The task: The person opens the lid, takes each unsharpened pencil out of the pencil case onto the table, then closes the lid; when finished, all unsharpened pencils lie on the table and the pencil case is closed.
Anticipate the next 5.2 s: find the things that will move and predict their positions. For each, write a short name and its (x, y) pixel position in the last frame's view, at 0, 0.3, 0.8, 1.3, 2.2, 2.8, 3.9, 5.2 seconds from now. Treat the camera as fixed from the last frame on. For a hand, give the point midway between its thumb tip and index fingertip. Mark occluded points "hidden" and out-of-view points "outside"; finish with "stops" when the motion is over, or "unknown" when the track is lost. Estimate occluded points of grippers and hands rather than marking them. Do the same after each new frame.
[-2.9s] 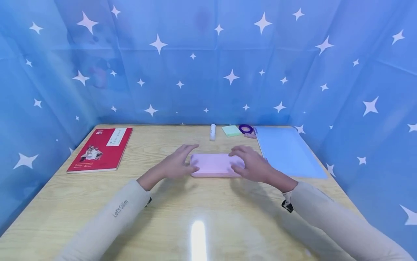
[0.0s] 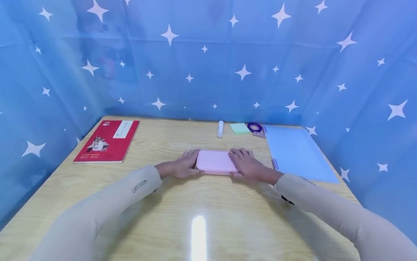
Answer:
pink pencil case: (222, 162) (223, 163) (226, 159) (226, 154) stops
right hand: (233, 163) (235, 162) (241, 146) (250, 140) (250, 156) (247, 160) (247, 161) (253, 169)

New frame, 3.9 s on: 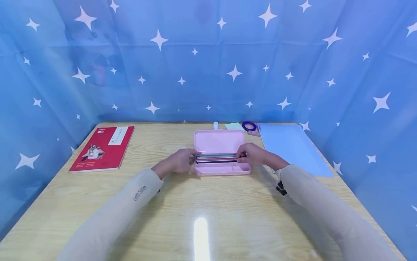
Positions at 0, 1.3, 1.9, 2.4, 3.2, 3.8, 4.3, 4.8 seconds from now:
red pencil: (223, 162) (223, 166) (222, 184) stops
right hand: (242, 160) (248, 167) (246, 180) (251, 182) (255, 181) (255, 179) (252, 165) (246, 160)

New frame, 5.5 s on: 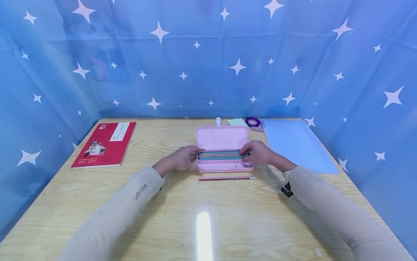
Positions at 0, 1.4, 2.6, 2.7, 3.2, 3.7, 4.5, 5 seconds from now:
red pencil: hidden (224, 158) (227, 177) stops
right hand: (246, 158) (253, 161) (258, 182) (259, 181) (260, 182) (261, 181) (260, 175) (254, 157)

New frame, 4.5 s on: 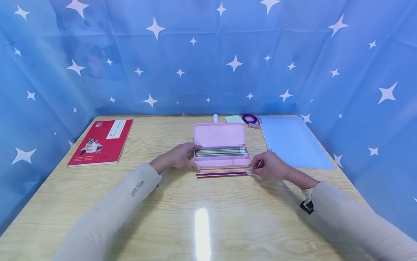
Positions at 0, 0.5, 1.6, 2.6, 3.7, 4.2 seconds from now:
teal pencil: hidden hidden (222, 154) (226, 154) (228, 177) (227, 178)
right hand: (257, 172) (250, 154) (249, 155) (258, 152) (261, 175) (259, 180)

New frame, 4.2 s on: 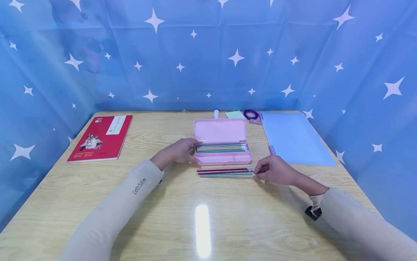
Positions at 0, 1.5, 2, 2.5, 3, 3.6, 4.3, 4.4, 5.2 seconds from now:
teal pencil: hidden hidden hidden hidden hidden (223, 150) (228, 148) (231, 151) (229, 174)
right hand: (261, 177) (258, 173) (258, 172) (255, 159) (249, 152) (249, 152) (256, 148) (259, 150) (260, 173)

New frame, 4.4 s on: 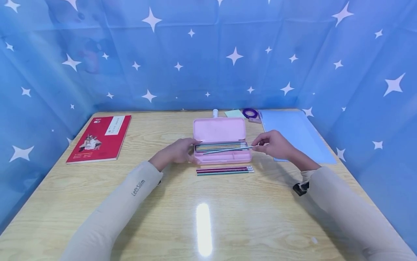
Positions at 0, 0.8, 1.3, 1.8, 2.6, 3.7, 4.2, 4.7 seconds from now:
teal pencil: (230, 150) (229, 173) stops
right hand: (258, 148) (260, 172) (260, 177) (259, 175) (259, 173) (247, 147) stops

